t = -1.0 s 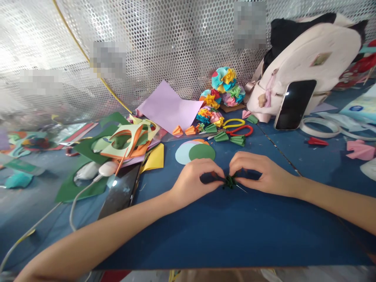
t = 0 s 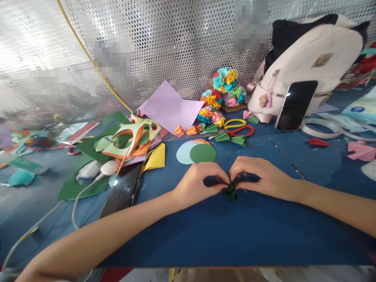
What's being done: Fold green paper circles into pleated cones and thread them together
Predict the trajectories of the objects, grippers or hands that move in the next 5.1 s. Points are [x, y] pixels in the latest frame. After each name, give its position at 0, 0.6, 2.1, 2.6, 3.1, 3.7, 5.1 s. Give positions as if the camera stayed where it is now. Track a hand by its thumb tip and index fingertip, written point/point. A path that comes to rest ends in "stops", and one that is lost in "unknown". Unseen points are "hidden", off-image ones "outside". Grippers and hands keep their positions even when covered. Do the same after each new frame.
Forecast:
green pleated paper cone: [230, 191] [232, 194] [228, 185] [231, 187] [231, 190] [230, 191] [236, 200]
right hand: [235, 186]/[233, 182] [235, 187]/[236, 185] [230, 181]/[237, 180] [232, 183]/[238, 182] [232, 185]/[238, 185] [232, 189]/[239, 187] [233, 188]/[240, 193]

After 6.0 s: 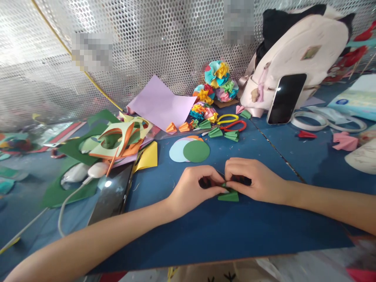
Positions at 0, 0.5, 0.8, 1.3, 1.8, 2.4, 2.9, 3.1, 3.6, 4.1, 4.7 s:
green pleated paper cone: [229, 194] [217, 183] [217, 183] [216, 182] [216, 182] [220, 187] [220, 187] [221, 188] [221, 188] [223, 189] [219, 193]
thin metal needle: hidden [220, 170] [224, 171] [226, 161] [229, 168] [224, 173] [223, 173] [224, 174] [224, 174] [223, 176] [223, 179]
left hand: [227, 189]/[224, 187] [212, 173]/[219, 175] [213, 172]/[219, 174] [212, 172]/[218, 173] [213, 173]/[218, 175] [217, 178]/[221, 178] [219, 178]/[219, 178] [218, 179]/[219, 178] [219, 179]/[220, 178] [219, 181]/[221, 181] [218, 177]/[222, 183]
right hand: [226, 183]/[233, 186] [228, 175]/[228, 170] [232, 167]/[231, 168] [233, 160]/[234, 162] [229, 169]/[232, 170] [231, 172]/[230, 177] [231, 170]/[232, 176] [232, 172]/[232, 177] [232, 172]/[231, 178] [231, 174]/[230, 179] [228, 177]/[229, 181]

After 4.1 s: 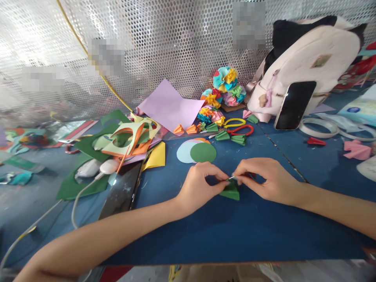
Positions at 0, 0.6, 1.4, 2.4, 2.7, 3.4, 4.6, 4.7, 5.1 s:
thin metal needle: [231, 178] [231, 181] [232, 180] [237, 181] [238, 182] [240, 182] [230, 182] [231, 179] [234, 174]
left hand: [227, 183]/[229, 183] [226, 179]/[230, 184] [228, 185]/[229, 186] [234, 189]/[227, 183] [231, 186]/[229, 190] [227, 187]/[227, 190] [224, 184]/[225, 186] [223, 179]/[223, 183] [226, 185]/[228, 186]
right hand: [240, 176]/[239, 181] [237, 179]/[238, 183] [237, 177]/[236, 180] [234, 183]/[232, 186] [235, 182]/[234, 186] [236, 184]/[233, 187] [235, 181]/[235, 183] [234, 178]/[236, 180] [238, 184]/[236, 187]

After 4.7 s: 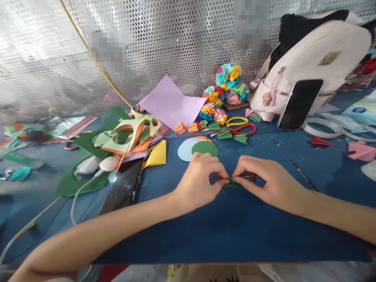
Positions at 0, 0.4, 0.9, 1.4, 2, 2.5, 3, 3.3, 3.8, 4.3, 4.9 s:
thin metal needle: [234, 178] [237, 173] [241, 168] [244, 162] [230, 165] stops
left hand: [225, 179]/[226, 183] [228, 184]/[231, 185] [226, 186]/[228, 188] [221, 178]/[228, 176] [219, 183]/[229, 172] [226, 188]/[226, 179] [224, 185]/[233, 182] [225, 186]/[233, 182] [228, 187]/[232, 183] [229, 188]/[232, 180] [227, 187]/[230, 177]
right hand: [236, 177]/[238, 179] [241, 184]/[238, 186] [239, 184]/[242, 191] [252, 150]/[250, 156] [242, 180]/[224, 173] [241, 185]/[232, 179] [242, 183]/[235, 178] [242, 183]/[236, 180] stops

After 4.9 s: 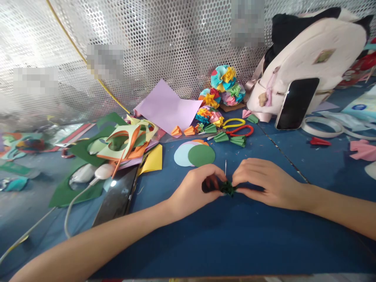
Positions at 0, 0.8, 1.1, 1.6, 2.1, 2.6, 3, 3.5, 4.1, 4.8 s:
green pleated paper cone: [227, 188] [228, 188] [228, 186] [232, 181] [231, 180] [230, 181] [229, 181] [229, 183] [229, 180] [214, 188]
left hand: [224, 194]/[226, 184] [221, 193]/[222, 188] [221, 189]/[222, 186] [221, 187]/[226, 182] [218, 187]/[226, 182] [223, 186]/[225, 184] [220, 186]/[226, 181] [228, 188]/[224, 184] [221, 184]/[224, 177] [220, 186]/[223, 177]
right hand: [239, 189]/[235, 188] [239, 188]/[234, 187] [238, 186]/[234, 186] [230, 187]/[231, 178] [235, 183]/[232, 177] [233, 185]/[233, 179] [233, 183]/[234, 178] [234, 185]/[233, 181] [233, 180]/[229, 174] [234, 185]/[229, 172]

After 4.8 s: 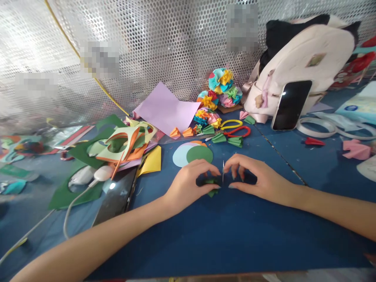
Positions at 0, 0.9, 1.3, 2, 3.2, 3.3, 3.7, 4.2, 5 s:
green pleated paper cone: [212, 188] [235, 144] [234, 149] stops
green paper circle: [200, 154] [200, 154] [200, 154] [199, 159] [213, 188] [213, 179] [213, 178] [214, 178] [212, 183]
left hand: [218, 185]/[221, 177] [234, 151]/[239, 143] [207, 164]/[212, 144] [198, 176]/[204, 155] [197, 188]/[215, 173] [207, 221]/[231, 209] [204, 212]/[219, 199] [203, 203]/[219, 196] [196, 210]/[209, 205]
right hand: [231, 184]/[227, 172] [252, 168]/[244, 165] [245, 168]/[236, 166] [225, 174]/[223, 173] [226, 187]/[226, 189] [222, 181]/[224, 183] [224, 178]/[222, 174] [224, 176]/[219, 177] [223, 176]/[218, 180]

